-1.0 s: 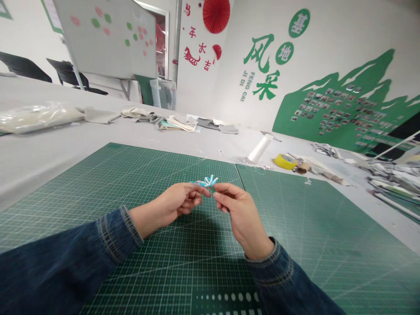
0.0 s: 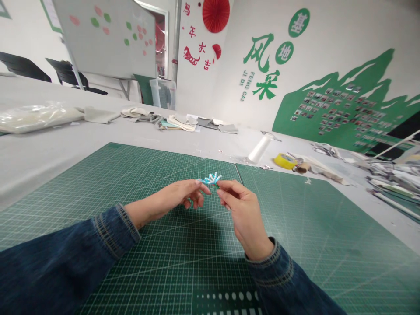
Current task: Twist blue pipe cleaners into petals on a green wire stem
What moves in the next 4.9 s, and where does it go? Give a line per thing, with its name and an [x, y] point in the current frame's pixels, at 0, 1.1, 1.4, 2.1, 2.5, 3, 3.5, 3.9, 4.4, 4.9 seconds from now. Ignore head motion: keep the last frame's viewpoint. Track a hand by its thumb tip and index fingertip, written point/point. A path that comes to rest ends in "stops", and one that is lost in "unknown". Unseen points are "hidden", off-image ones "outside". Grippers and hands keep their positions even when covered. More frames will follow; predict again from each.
blue beaded flower on green wire stem: [212, 181] [208, 183] [210, 182] [229, 171] [210, 183] [187, 207] [180, 225] [185, 219] [187, 216] [188, 215]
left hand: [203, 183]/[211, 196] [205, 194]/[203, 199] [208, 203]/[205, 202] [199, 205]/[208, 211] [171, 182]/[181, 175] [142, 171]/[153, 163] [184, 180]/[187, 174] [201, 176]/[200, 174] [180, 162]/[181, 164] [153, 150]/[146, 151]
right hand: [218, 191]/[215, 186] [215, 193]/[212, 188] [217, 192]/[214, 187] [234, 184]/[231, 178] [219, 192]/[215, 188] [200, 212]/[194, 209] [193, 225]/[185, 224] [196, 220]/[190, 217] [198, 218]/[191, 214] [200, 215]/[194, 212]

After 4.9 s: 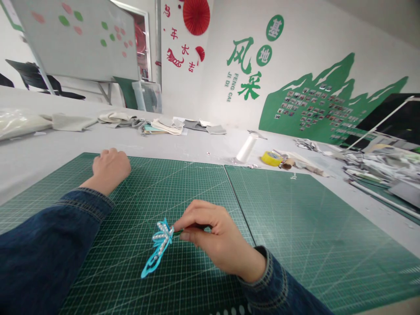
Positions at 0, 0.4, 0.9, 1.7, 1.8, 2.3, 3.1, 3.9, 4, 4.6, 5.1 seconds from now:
blue beaded flower on green wire stem: [164, 236] [182, 203] [197, 190] [204, 185] [204, 186] [191, 203] [203, 187] [194, 194] [201, 185] [189, 194] [177, 211]
left hand: [131, 160]/[123, 161] [178, 171]/[184, 152] [188, 185]/[197, 198] [196, 203]/[202, 207] [194, 208]/[201, 208] [181, 200]/[191, 198] [186, 207]/[196, 207] [184, 193]/[191, 195] [187, 196]/[193, 199] [185, 204]/[188, 203] [177, 189]/[182, 192]
right hand: [180, 234]/[171, 233] [193, 211]/[188, 207] [203, 202]/[200, 195] [210, 196]/[208, 190] [210, 197]/[206, 191] [208, 201]/[199, 205] [212, 196]/[210, 197] [200, 204]/[201, 203] [205, 198]/[207, 198] [204, 201]/[197, 205] [191, 215]/[190, 215]

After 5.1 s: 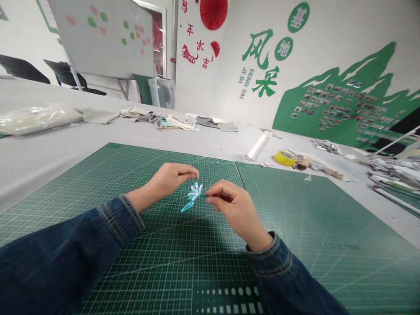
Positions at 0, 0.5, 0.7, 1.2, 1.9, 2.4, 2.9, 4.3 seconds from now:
blue beaded flower on green wire stem: [196, 193] [217, 175] [212, 179] [197, 195] [210, 179] [194, 200] [215, 176] [198, 197]
left hand: [195, 176]/[198, 179] [200, 193]/[209, 195] [202, 194]/[209, 192] [196, 181]/[201, 184] [203, 194]/[209, 191] [194, 176]/[198, 180] [205, 198]/[212, 197] [199, 186]/[206, 186]
right hand: [208, 198]/[207, 197] [224, 183]/[224, 183] [224, 186]/[219, 189] [207, 200]/[208, 199] [223, 184]/[218, 187] [208, 199]/[206, 201] [223, 184]/[221, 184] [215, 192]/[208, 197]

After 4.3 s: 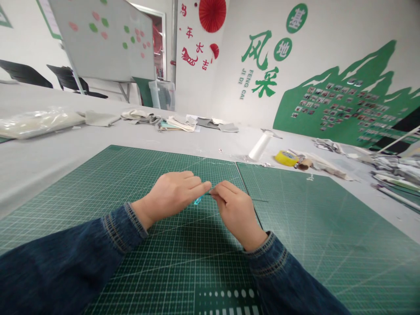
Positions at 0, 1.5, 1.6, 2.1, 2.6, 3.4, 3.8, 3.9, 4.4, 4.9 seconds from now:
blue beaded flower on green wire stem: [199, 199] [209, 183] [217, 176] [211, 181] [205, 186] [213, 177] [215, 175] [214, 177] [212, 181] [197, 198]
left hand: [201, 188]/[207, 187] [201, 183]/[205, 188] [203, 187]/[207, 193] [203, 189]/[209, 187] [202, 186]/[205, 192] [210, 195]/[214, 200] [209, 193]/[213, 198] [209, 194]/[213, 199] [207, 195]/[211, 194] [201, 179]/[204, 181]
right hand: [216, 193]/[210, 199] [216, 192]/[217, 191] [221, 187]/[223, 187] [218, 191]/[212, 196] [215, 193]/[213, 193] [217, 187]/[215, 186] [219, 185]/[217, 183] [219, 187]/[218, 184] [222, 188]/[217, 188] [211, 197]/[206, 200]

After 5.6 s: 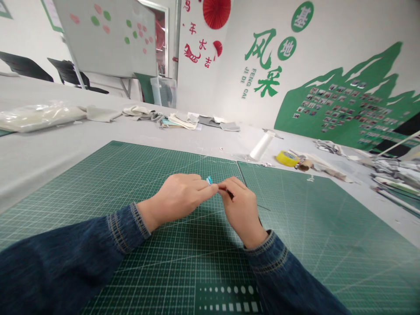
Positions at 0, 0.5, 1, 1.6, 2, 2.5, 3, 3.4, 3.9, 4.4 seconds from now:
blue beaded flower on green wire stem: [210, 182] [212, 182] [220, 175] [200, 196] [217, 177] [213, 179] [200, 193] [219, 175] [206, 191] [204, 188]
left hand: [206, 191]/[212, 190] [206, 185]/[209, 189] [215, 193]/[219, 196] [204, 178]/[208, 182] [213, 192]/[216, 197] [210, 189]/[216, 188] [204, 178]/[206, 182] [215, 194]/[219, 200] [206, 183]/[211, 183] [203, 181]/[206, 186]
right hand: [222, 188]/[216, 193] [218, 190]/[219, 191] [226, 184]/[226, 184] [215, 195]/[211, 199] [224, 185]/[225, 185] [226, 186]/[221, 190] [214, 194]/[211, 197] [226, 184]/[226, 184] [223, 189]/[214, 191] [217, 191]/[215, 193]

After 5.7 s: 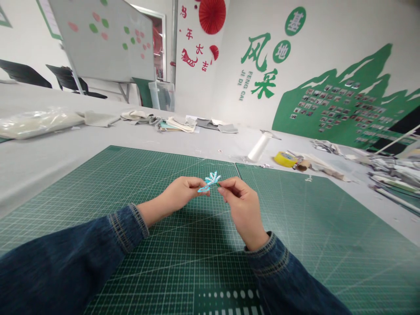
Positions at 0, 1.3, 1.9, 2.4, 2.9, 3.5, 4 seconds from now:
blue beaded flower on green wire stem: [212, 181] [209, 184] [211, 182] [201, 192] [212, 180] [196, 198] [214, 179]
left hand: [207, 191]/[209, 197] [207, 194]/[209, 199] [208, 193]/[212, 194] [201, 184]/[204, 188] [208, 194]/[213, 195] [199, 181]/[201, 185] [210, 198]/[213, 205]
right hand: [219, 189]/[218, 189] [219, 190]/[217, 191] [223, 188]/[215, 189] [215, 194]/[211, 196] [223, 188]/[218, 189] [211, 198]/[207, 201] [222, 186]/[221, 186]

